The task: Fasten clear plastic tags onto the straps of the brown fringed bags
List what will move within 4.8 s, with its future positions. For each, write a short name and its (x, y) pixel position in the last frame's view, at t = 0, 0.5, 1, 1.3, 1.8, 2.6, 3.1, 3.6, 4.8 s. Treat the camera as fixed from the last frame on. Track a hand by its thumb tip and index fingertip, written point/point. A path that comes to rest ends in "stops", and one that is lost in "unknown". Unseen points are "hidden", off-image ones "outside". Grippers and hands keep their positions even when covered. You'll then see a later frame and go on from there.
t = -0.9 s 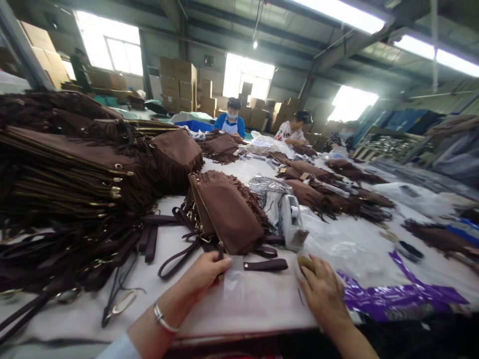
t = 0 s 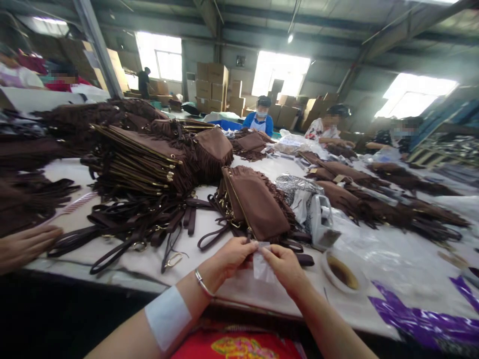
small clear plastic piece: (262, 263) (262, 273) (260, 274) (256, 269) (247, 264) (241, 238) (242, 233) (242, 229) (246, 232)
left hand: (262, 242)/(256, 248) (257, 233)/(254, 244) (261, 244)/(253, 251) (260, 242)/(253, 250) (243, 252)/(241, 257) (249, 230)/(244, 237) (244, 225)/(243, 235) (242, 231)/(241, 232) (248, 230)/(244, 241)
right hand: (263, 248)/(263, 259) (259, 260)/(265, 272) (257, 262)/(260, 273) (255, 257)/(255, 265) (248, 249)/(245, 261) (242, 243)/(239, 249) (249, 229)/(247, 234) (247, 227)/(242, 229) (342, 221)/(339, 220)

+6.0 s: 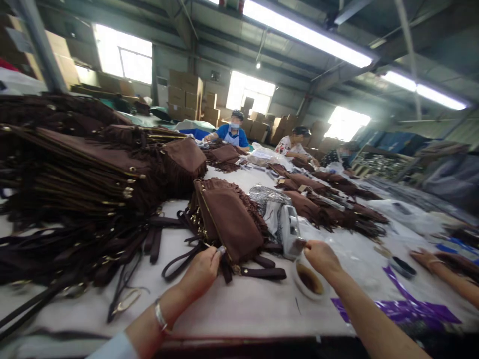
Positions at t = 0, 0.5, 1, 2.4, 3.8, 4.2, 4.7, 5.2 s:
brown fringed bag with wrist strap: (231, 221) (226, 220) (223, 218) (229, 222) (222, 210) (224, 214) (228, 221) (232, 226)
small clear plastic piece: (220, 252) (221, 258) (222, 255) (222, 265) hidden hidden (215, 266) (210, 279)
left hand: (220, 253)/(218, 265) (215, 266)/(217, 269) (214, 266)/(216, 269) (221, 263)/(220, 273) (208, 270)/(212, 268) (205, 269)/(211, 267) (219, 264)/(215, 276) (226, 256)/(220, 275)
right hand: (307, 253)/(306, 257) (226, 256)/(231, 270) (221, 254)/(226, 265) (224, 267)/(225, 259) (217, 256)/(208, 262) (217, 258)/(216, 261) (224, 268)/(213, 262) (257, 272)/(251, 268)

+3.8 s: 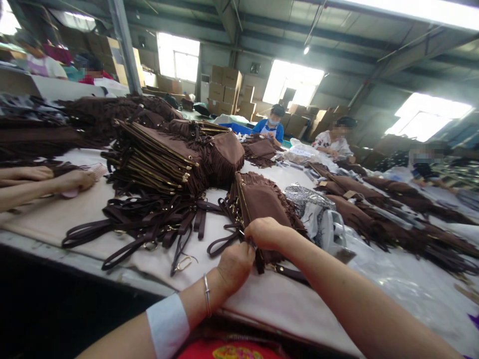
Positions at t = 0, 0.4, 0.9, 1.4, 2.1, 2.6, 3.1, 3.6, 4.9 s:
brown fringed bag with wrist strap: (263, 201) (265, 205) (270, 212) (272, 218) (275, 218) (279, 216) (287, 216) (283, 213) (268, 194)
small clear plastic piece: hidden hidden (253, 251) (246, 261) hidden hidden hidden hidden (238, 210)
left hand: (248, 254)/(250, 253) (245, 252)/(249, 252) (259, 250)/(255, 260) (266, 245)/(259, 260) (270, 227)/(265, 241) (282, 223)/(283, 230) (296, 229)/(295, 239) (287, 222)/(287, 226) (265, 249)/(266, 260)
right hand: (258, 243)/(249, 246) (257, 245)/(255, 247) (264, 255)/(253, 247) (295, 268)/(289, 262) (284, 290)/(279, 290) (285, 261)/(277, 267) (292, 247)/(284, 255) (304, 261)/(296, 272) (264, 264)/(255, 276)

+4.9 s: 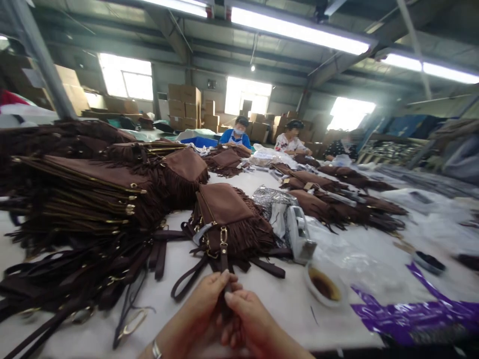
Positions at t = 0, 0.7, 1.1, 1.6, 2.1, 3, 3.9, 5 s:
long clear plastic strip: hidden hidden hidden hidden (275, 218) hidden (239, 321) (239, 319)
left hand: (230, 271)/(235, 283) (230, 263)/(230, 272) (232, 267)/(230, 275) (230, 269)/(229, 276) (230, 268)/(227, 276) (229, 270)/(225, 276) (240, 279)/(234, 282) (236, 274)/(227, 275)
right hand: (227, 292)/(222, 309) (307, 279)/(302, 277) (311, 265)/(313, 269) (277, 225)/(279, 225) (277, 223)/(280, 225) unknown

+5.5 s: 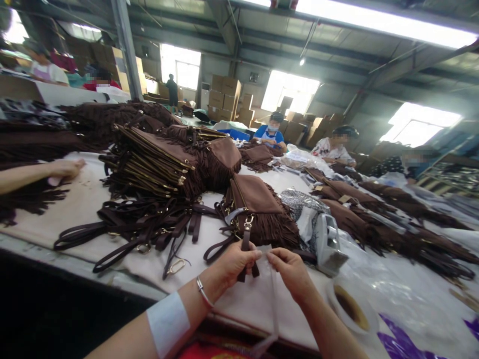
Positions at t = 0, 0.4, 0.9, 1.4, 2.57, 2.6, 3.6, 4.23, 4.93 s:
long clear plastic strip: (272, 294) (278, 291) (279, 311) (278, 314) (277, 314) (277, 314) (274, 307) (265, 258) (262, 254)
left hand: (262, 254)/(255, 253) (259, 254)/(258, 263) (264, 243)/(260, 247) (262, 246)/(260, 247) (259, 248)/(258, 249) (259, 248)/(258, 249) unknown
right hand: (267, 254)/(266, 259) (272, 256)/(273, 261) (268, 269)/(268, 271) (269, 272)/(268, 272) (270, 271)/(268, 271) (270, 271)/(268, 271) (265, 277)/(263, 279) (260, 223)/(256, 227) (257, 218)/(258, 229)

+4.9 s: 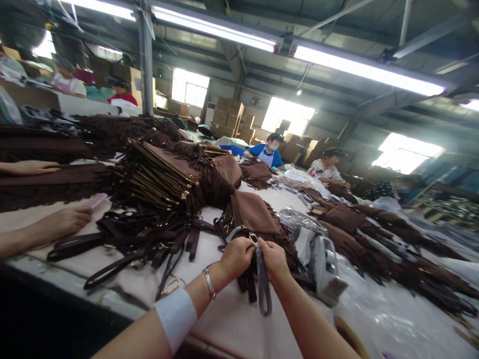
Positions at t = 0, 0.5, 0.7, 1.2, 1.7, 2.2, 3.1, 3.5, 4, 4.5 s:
long clear plastic strip: (262, 277) (245, 274) (251, 272) (253, 272) (252, 285) (250, 287) (240, 300) (229, 296) (217, 312) (217, 309)
left hand: (256, 248)/(258, 254) (246, 241)/(248, 245) (247, 240)/(249, 244) (255, 241)/(256, 252) (250, 237)/(255, 244) (246, 240)/(248, 240) (244, 259)/(247, 268) (242, 253)/(242, 265) (240, 266)/(241, 272) (236, 260)/(237, 273)
right hand: (258, 238)/(258, 249) (248, 268)/(246, 275) (250, 270)/(250, 278) (251, 262)/(252, 271) (251, 277)/(249, 285) (247, 279)/(250, 290) (238, 282)/(239, 296) (248, 260)/(240, 255) (237, 260)/(234, 263) (237, 259)/(239, 268)

